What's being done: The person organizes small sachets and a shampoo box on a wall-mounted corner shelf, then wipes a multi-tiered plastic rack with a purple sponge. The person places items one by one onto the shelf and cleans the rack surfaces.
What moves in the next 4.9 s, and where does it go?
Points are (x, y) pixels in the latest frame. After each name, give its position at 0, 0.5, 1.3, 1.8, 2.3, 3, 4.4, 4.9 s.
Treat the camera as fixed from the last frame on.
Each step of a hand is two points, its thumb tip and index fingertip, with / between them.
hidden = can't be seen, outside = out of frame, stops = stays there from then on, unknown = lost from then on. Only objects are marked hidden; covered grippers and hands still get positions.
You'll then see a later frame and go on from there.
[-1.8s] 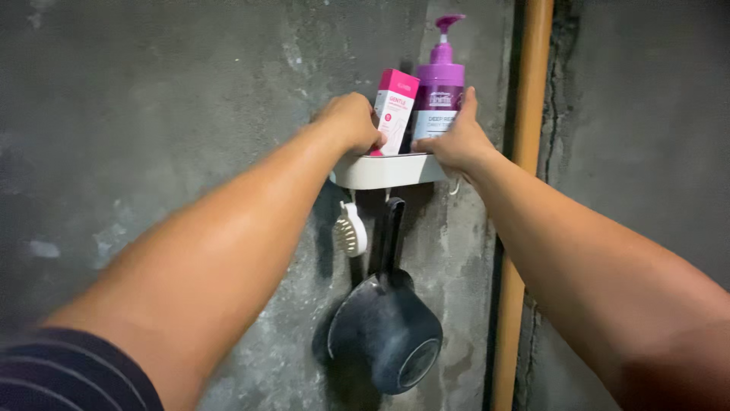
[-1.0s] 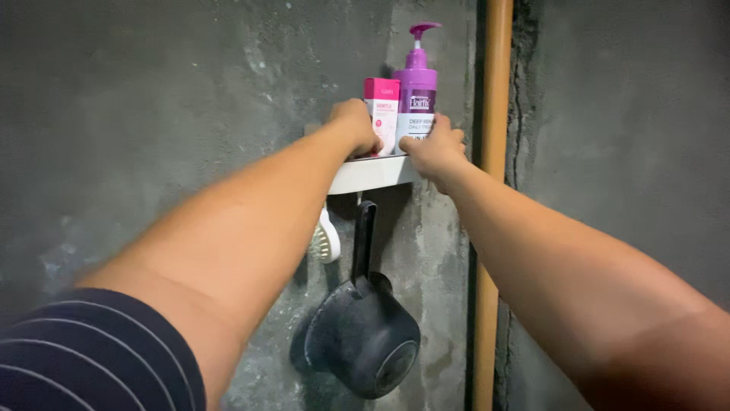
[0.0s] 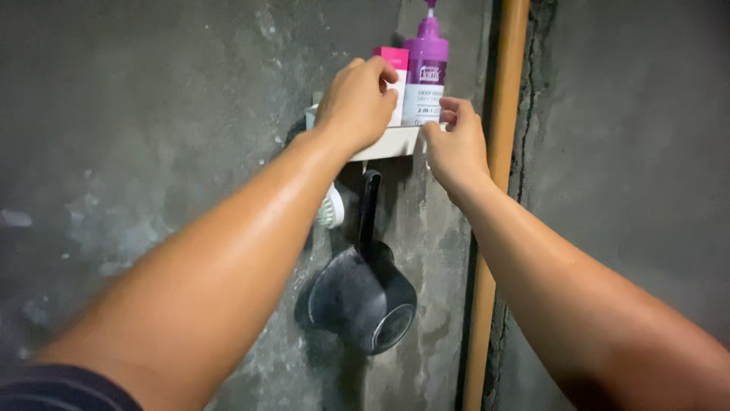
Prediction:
left hand: (393, 92)/(389, 77) (357, 183)/(357, 165) (311, 364)/(312, 331) outside unknown
right hand: (428, 126)/(443, 103) (375, 187)/(381, 164) (361, 363)/(363, 332) outside unknown

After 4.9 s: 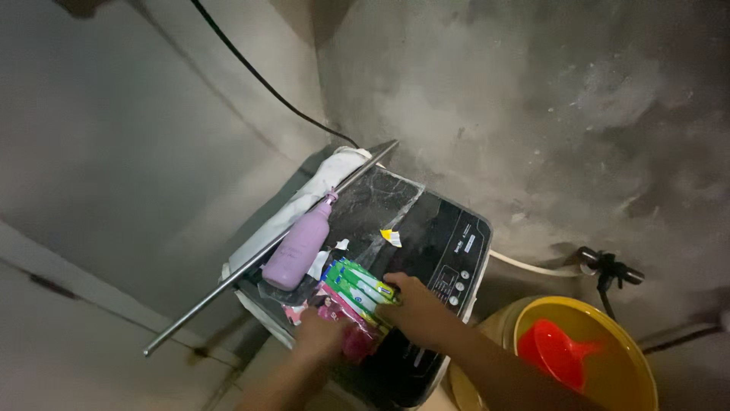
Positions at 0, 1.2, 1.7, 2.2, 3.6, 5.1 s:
stack of green and pink sachets: (356, 304) (399, 304) (384, 303) (409, 382) hidden hidden
left hand: (350, 323)/(327, 315) (378, 331)/(386, 321) (407, 295)/(399, 290) (434, 375)/(445, 377) unknown
right hand: (379, 310)/(388, 278) (400, 314)/(415, 287) (376, 352)/(416, 282) (449, 405)/(444, 363) unknown

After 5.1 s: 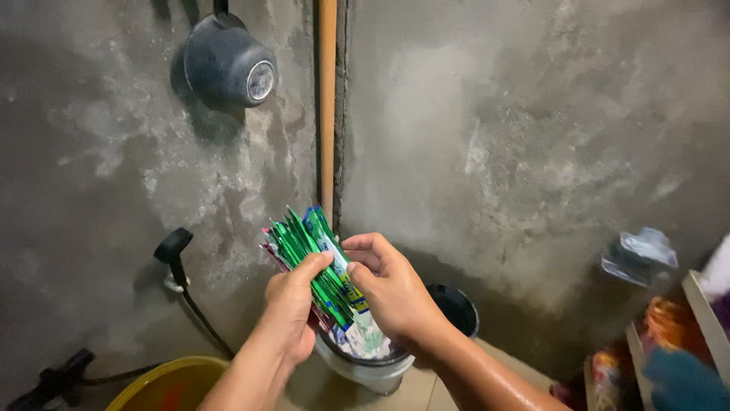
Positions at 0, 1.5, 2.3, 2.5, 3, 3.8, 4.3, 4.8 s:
stack of green and pink sachets: (314, 269) (305, 141) (293, 128) (287, 129) (273, 127) (217, 91) (194, 71) (183, 34)
green shampoo sachet: (335, 256) (320, 132) (302, 117) (298, 114) (292, 107) (239, 69) (218, 46) outside
left hand: (326, 257)/(333, 257) (301, 131)/(308, 132) (296, 116)/(298, 121) (287, 114)/(289, 118) (273, 111)/(277, 114) (223, 76)/(228, 72) (198, 56)/(204, 55) (184, 15)/(192, 16)
right hand: (351, 268)/(344, 251) (335, 136)/(323, 131) (321, 122)/(310, 119) (319, 121)/(309, 115) (312, 120)/(299, 109) (249, 70)/(250, 57) (232, 41)/(234, 42) outside

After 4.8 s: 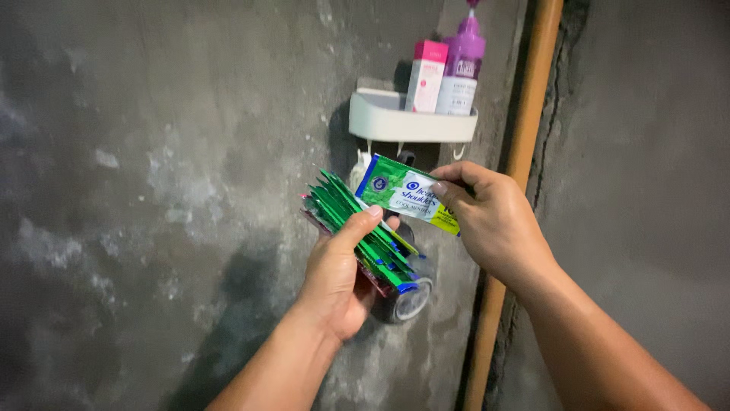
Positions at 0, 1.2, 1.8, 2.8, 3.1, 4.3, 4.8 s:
stack of green and pink sachets: (360, 234) (382, 160) (380, 165) (370, 170) (365, 171) (372, 161) (374, 165)
green shampoo sachet: (411, 195) (415, 86) (417, 75) (426, 78) (426, 78) hidden hidden
green shampoo sachet: hidden hidden hidden (406, 144) (414, 140) (421, 75) (427, 77)
left hand: (374, 211)/(382, 212) (398, 138)/(395, 142) (395, 145)/(392, 150) (383, 150)/(385, 146) (380, 154)/(381, 145) (384, 137)/(388, 142) (379, 140)/(386, 145)
right hand: (437, 186)/(433, 187) (431, 85)/(424, 88) (432, 75)/(422, 73) (397, 150)/(387, 139) (413, 145)/(404, 131) (427, 70)/(418, 76) (433, 55)/(427, 50)

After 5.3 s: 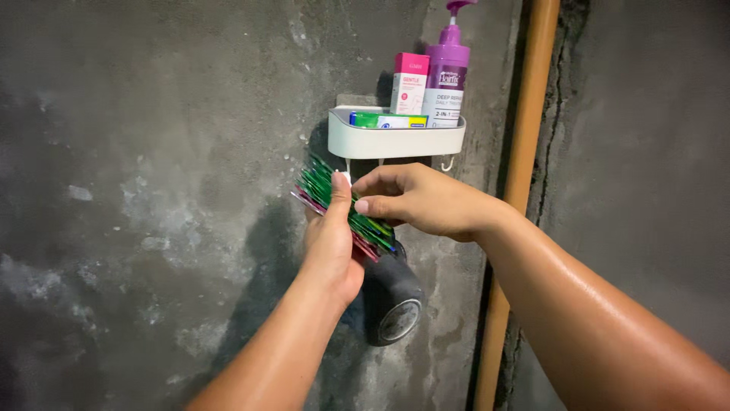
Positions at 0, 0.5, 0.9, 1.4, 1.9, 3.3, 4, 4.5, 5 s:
stack of green and pink sachets: (344, 210) (342, 218) (346, 243) (349, 259) (350, 263) (358, 306) (352, 296) (357, 299) (348, 259)
green shampoo sachet: hidden (364, 171) (411, 84) (402, 105) (402, 118) (422, 112) stops
green shampoo sachet: hidden hidden hidden hidden hidden (385, 286) (389, 267) (386, 256) (401, 134)
left hand: (335, 179)/(338, 175) (345, 189)/(344, 180) (343, 208)/(356, 211) (343, 227)/(361, 224) (346, 228)/(369, 234) (368, 274)/(369, 269) (360, 263)/(374, 264) (357, 265)/(374, 266) (337, 222)/(354, 231)
right hand: (361, 206)/(350, 198) (391, 170)/(385, 171) (440, 78)/(435, 79) (425, 94)/(420, 97) (424, 99)/(424, 107) (400, 293)/(392, 288) (394, 273)/(382, 273) (397, 267)/(384, 261) (425, 135)/(424, 133)

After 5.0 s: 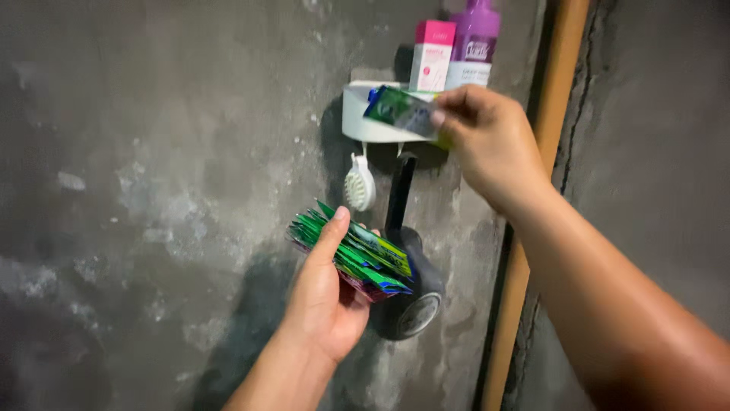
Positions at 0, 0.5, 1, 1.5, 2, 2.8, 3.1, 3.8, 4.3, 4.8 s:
stack of green and pink sachets: (351, 253) (353, 241) (345, 252) (339, 271) (339, 287) (345, 359) (348, 387) outside outside outside
green shampoo sachet: (408, 114) (400, 89) (406, 89) (399, 98) (403, 102) hidden hidden hidden hidden hidden
left hand: (338, 215)/(357, 223) (340, 200)/(359, 206) (336, 211)/(355, 222) (332, 229)/(349, 239) (334, 252)/(348, 250) (341, 324)/(360, 326) (338, 348)/(360, 353) (343, 410)/(367, 406) (353, 407)/(365, 407) outside
right hand: (436, 115)/(434, 112) (417, 80)/(410, 90) (404, 61)/(409, 85) (395, 70)/(407, 86) (421, 103)/(420, 106) (366, 359)/(352, 333) (377, 384)/(362, 355) outside/(373, 409) outside/(358, 399) outside/(369, 394)

